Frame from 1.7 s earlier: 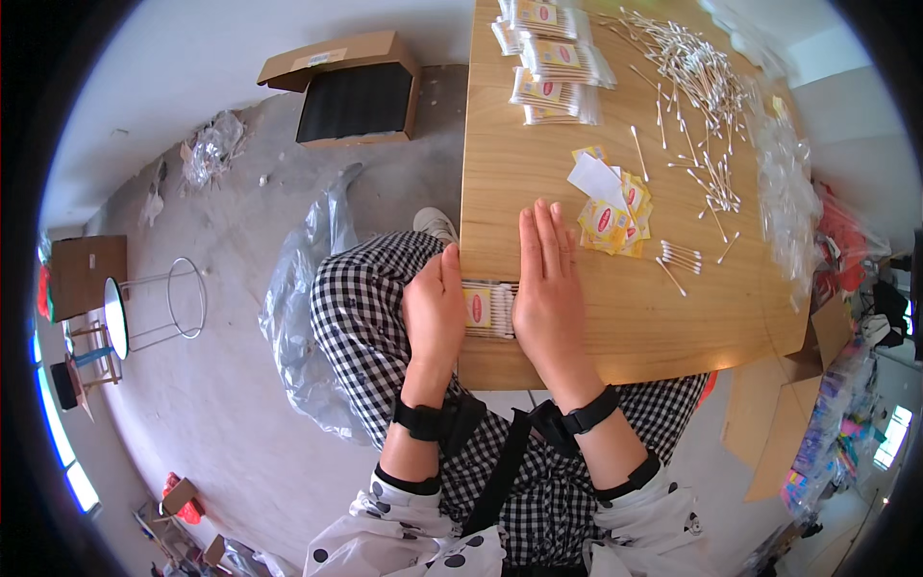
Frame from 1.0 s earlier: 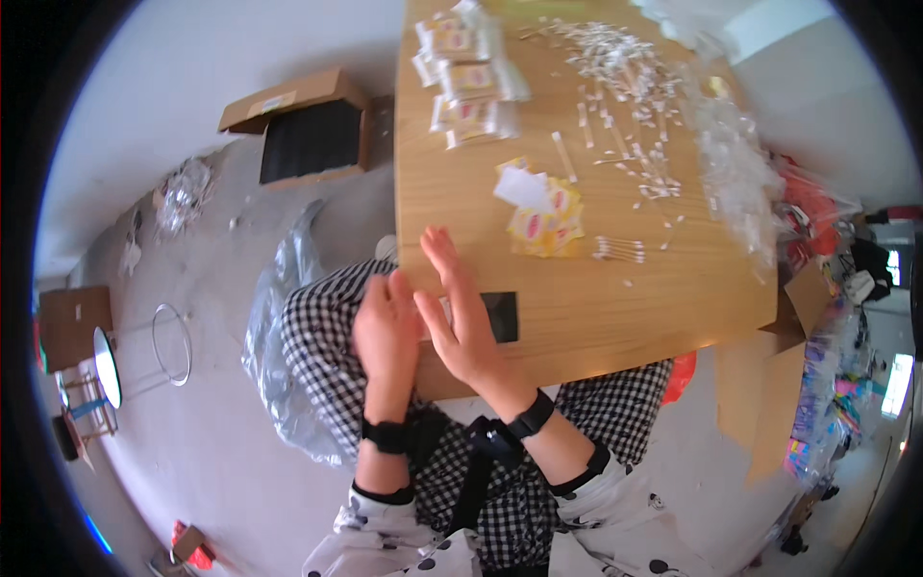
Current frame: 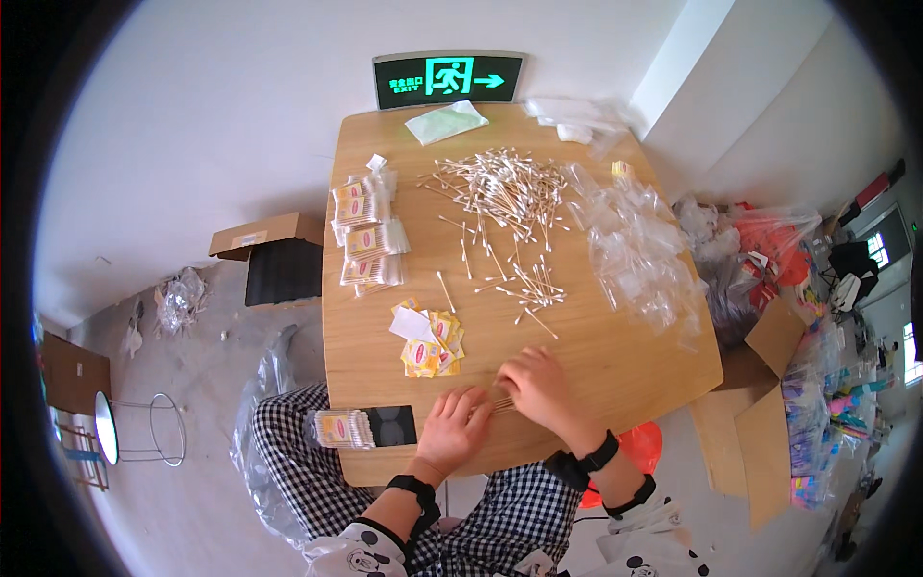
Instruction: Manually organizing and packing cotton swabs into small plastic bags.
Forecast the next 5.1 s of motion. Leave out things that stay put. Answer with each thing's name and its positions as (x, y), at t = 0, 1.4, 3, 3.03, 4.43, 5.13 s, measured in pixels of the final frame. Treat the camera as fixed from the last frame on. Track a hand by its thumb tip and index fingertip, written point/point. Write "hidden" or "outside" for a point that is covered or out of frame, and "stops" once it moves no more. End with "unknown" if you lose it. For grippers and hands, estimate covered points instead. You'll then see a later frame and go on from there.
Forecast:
left hand: (486, 419)/(488, 405) (491, 415)/(488, 375) (488, 413)/(494, 382) (488, 413)/(494, 381) (525, 435)/(491, 375) unknown
right hand: (510, 373)/(512, 372) (503, 385)/(505, 370) (560, 305)/(575, 298) (562, 307)/(576, 301) (556, 385)/(549, 378) (553, 420)/(550, 410)

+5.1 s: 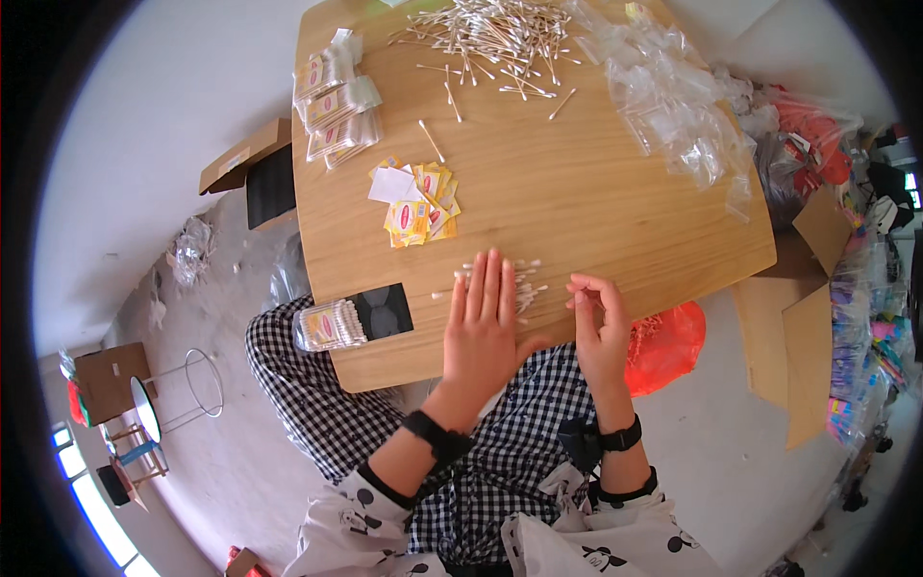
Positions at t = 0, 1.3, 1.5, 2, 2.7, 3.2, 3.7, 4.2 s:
right hand: (580, 293)/(576, 279) (590, 302)/(603, 268) (579, 300)/(590, 266) (525, 302)/(531, 297) (526, 302)/(531, 297) (524, 308)/(529, 306) (555, 317)/(564, 310) (550, 305)/(550, 286)

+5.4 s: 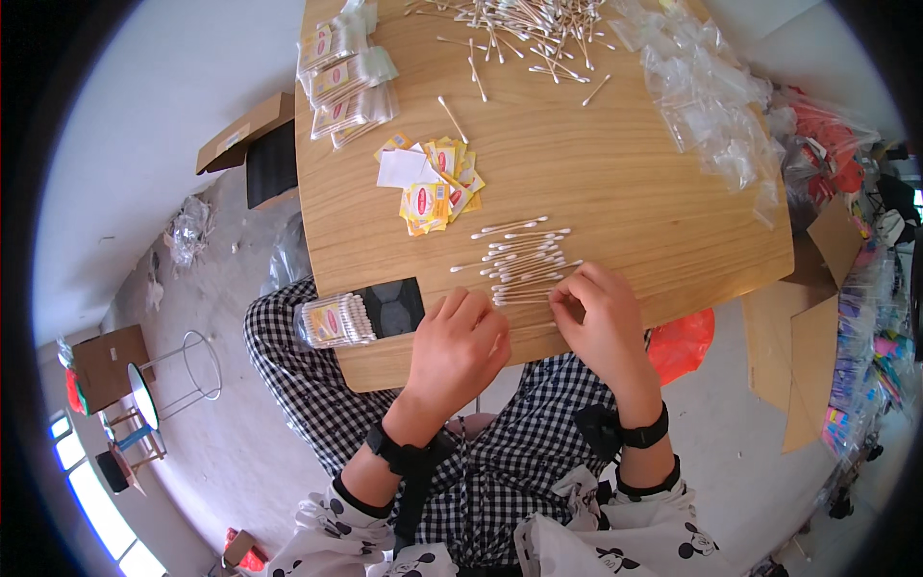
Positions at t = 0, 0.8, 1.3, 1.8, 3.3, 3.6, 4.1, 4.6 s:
main bunch of cotton swabs: (525, 271) (519, 267) (519, 267) (504, 295) hidden (508, 299) stops
left hand: (498, 334)/(495, 333) (454, 269)/(435, 221) (470, 276)/(452, 220) (466, 299)/(453, 240) unknown

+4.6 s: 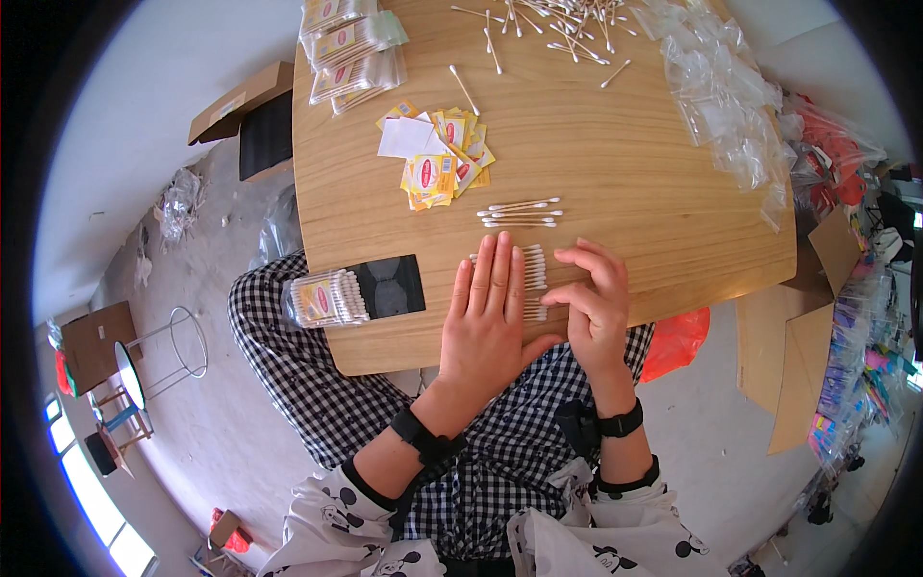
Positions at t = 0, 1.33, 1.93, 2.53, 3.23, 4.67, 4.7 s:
clear swab bag with yellow label: (323, 300) (323, 300) (323, 300) (323, 300) (323, 300) (346, 294) (352, 294)
main bunch of cotton swabs: (512, 286) (513, 287) (515, 292) (517, 296) (503, 307) (411, 291) (407, 289)
right hand: (571, 292)/(553, 294) (572, 275)/(554, 278) (572, 271)/(555, 270) (553, 235)/(553, 232) (541, 277)/(559, 233) (434, 252)/(411, 192) (427, 250)/(402, 191)

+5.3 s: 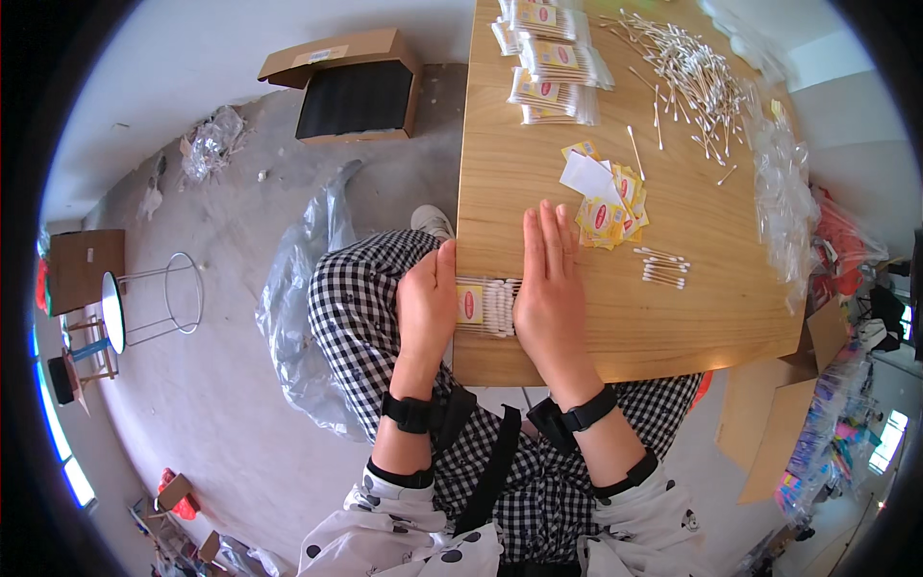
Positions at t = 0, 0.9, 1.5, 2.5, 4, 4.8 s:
clear swab bag with yellow label: (473, 304) (474, 305) (477, 307) (553, 395) (633, 355) (620, 358)
left hand: (447, 242)/(450, 270) (445, 243)/(446, 272) (473, 332)/(479, 278) (559, 396)/(568, 373) (630, 352)/(638, 341) (609, 366)/(623, 346)
right hand: (538, 269)/(535, 211) (485, 266)/(497, 212) (483, 286)/(488, 229) (610, 387)/(562, 353) (675, 343)/(627, 331) (640, 361)/(618, 326)

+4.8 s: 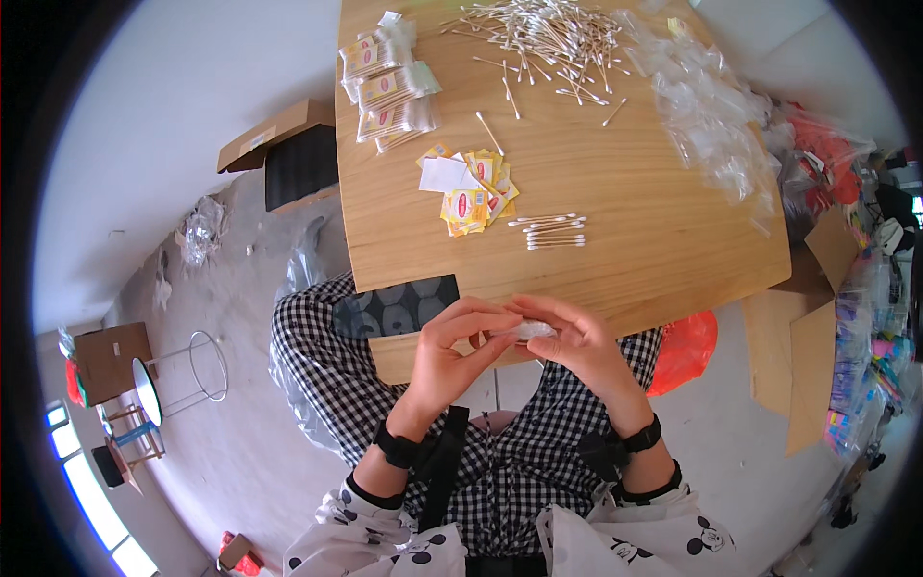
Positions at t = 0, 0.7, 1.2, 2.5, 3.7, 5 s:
clear swab bag with yellow label: (519, 332) (512, 337) (514, 333) (516, 323) (532, 310) (508, 312)
left hand: (511, 342)/(516, 318) (513, 329)/(517, 317) (515, 332)/(517, 323) (522, 333)/(521, 302) (514, 321)/(507, 315) (495, 314)/(497, 302)
right hand: (535, 330)/(515, 301) (535, 323)/(530, 312) (537, 329)/(540, 323) (544, 318)/(541, 312) (555, 266)/(562, 224) (522, 314)/(521, 309)

